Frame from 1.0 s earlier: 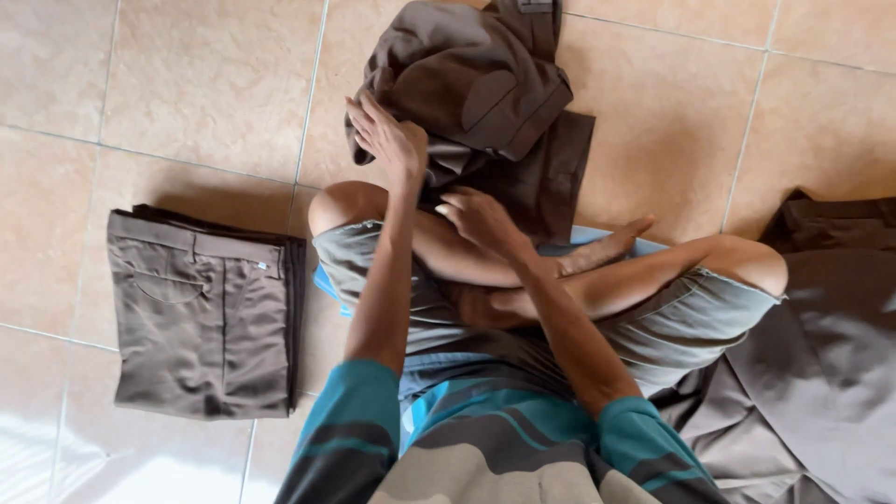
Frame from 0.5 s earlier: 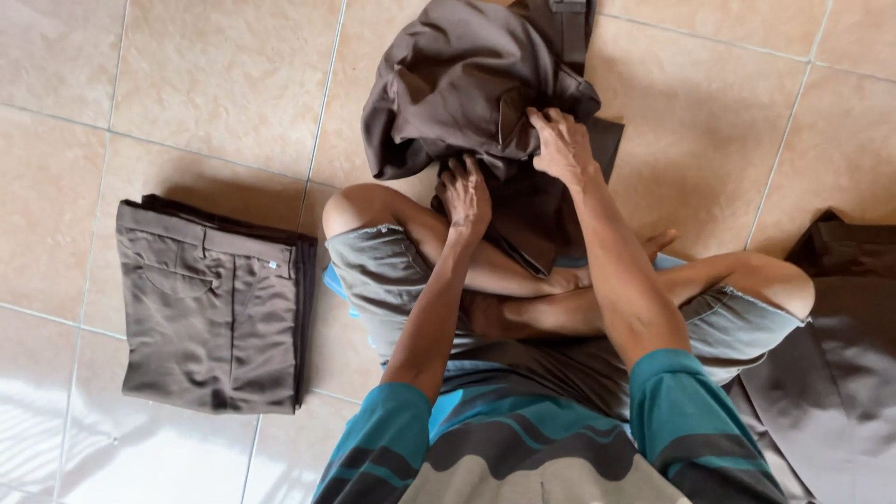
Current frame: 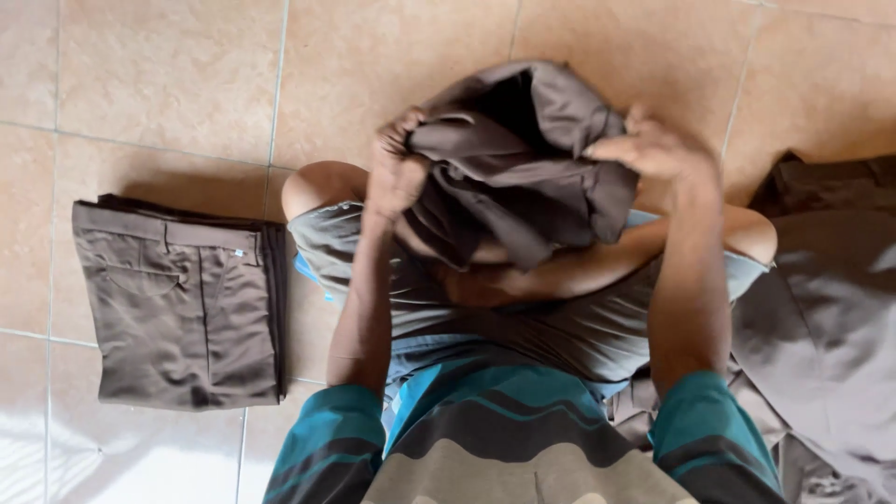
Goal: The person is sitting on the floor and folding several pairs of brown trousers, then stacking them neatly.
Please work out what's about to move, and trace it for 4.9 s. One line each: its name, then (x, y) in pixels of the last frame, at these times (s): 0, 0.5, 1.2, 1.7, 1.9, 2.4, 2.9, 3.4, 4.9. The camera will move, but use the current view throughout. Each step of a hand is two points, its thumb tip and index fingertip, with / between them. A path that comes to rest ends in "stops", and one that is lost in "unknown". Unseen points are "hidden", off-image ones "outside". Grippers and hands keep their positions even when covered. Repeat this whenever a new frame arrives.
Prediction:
brown trousers: (515, 161) (507, 109) (503, 107) (512, 115) (514, 128) (504, 141) (496, 145) (491, 142) (511, 155)
left hand: (419, 158)/(442, 125) (448, 137)/(450, 97) (491, 171)/(489, 141) (528, 148)/(490, 88) (519, 163)/(538, 118) (545, 190)/(546, 117) (462, 128)/(460, 130) (421, 107)/(425, 110) (510, 98)/(505, 135)
right hand: (593, 159)/(605, 153) (556, 145)/(590, 111) (572, 62)/(582, 67) (601, 70)/(608, 79) (612, 99)/(617, 115) (556, 169)/(552, 155) (561, 151)/(586, 119) (571, 198)/(614, 160) (546, 135)/(556, 120)

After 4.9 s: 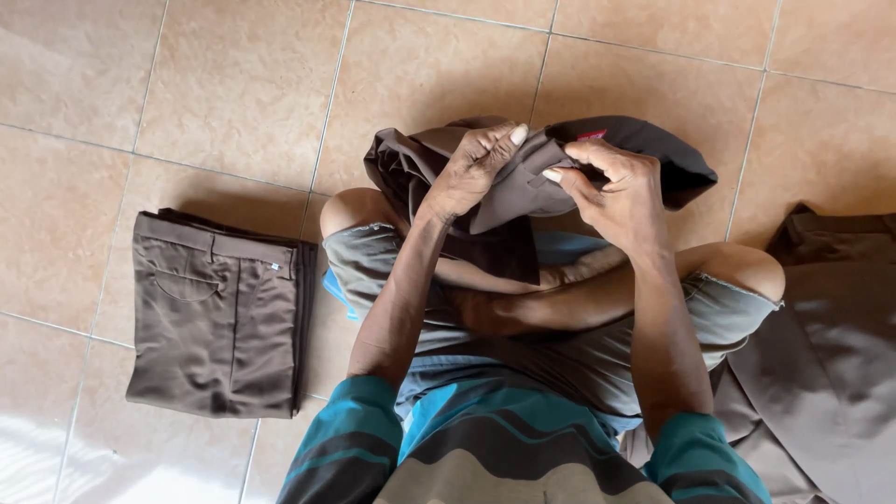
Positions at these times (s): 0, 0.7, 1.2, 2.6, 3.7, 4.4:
brown trousers: (521, 182) (515, 178) (497, 177) (561, 125) (557, 117) (554, 128)
left hand: (523, 136)/(517, 167) (553, 174)/(557, 133) (631, 210)/(639, 175) (356, 142)/(350, 145) (339, 131)/(332, 140) (340, 136)/(329, 147)
right hand: (553, 168)/(562, 155) (554, 152)/(566, 140) (383, 207)/(394, 158) (682, 185)/(700, 156) (663, 151)/(672, 143) (608, 223)/(613, 220)

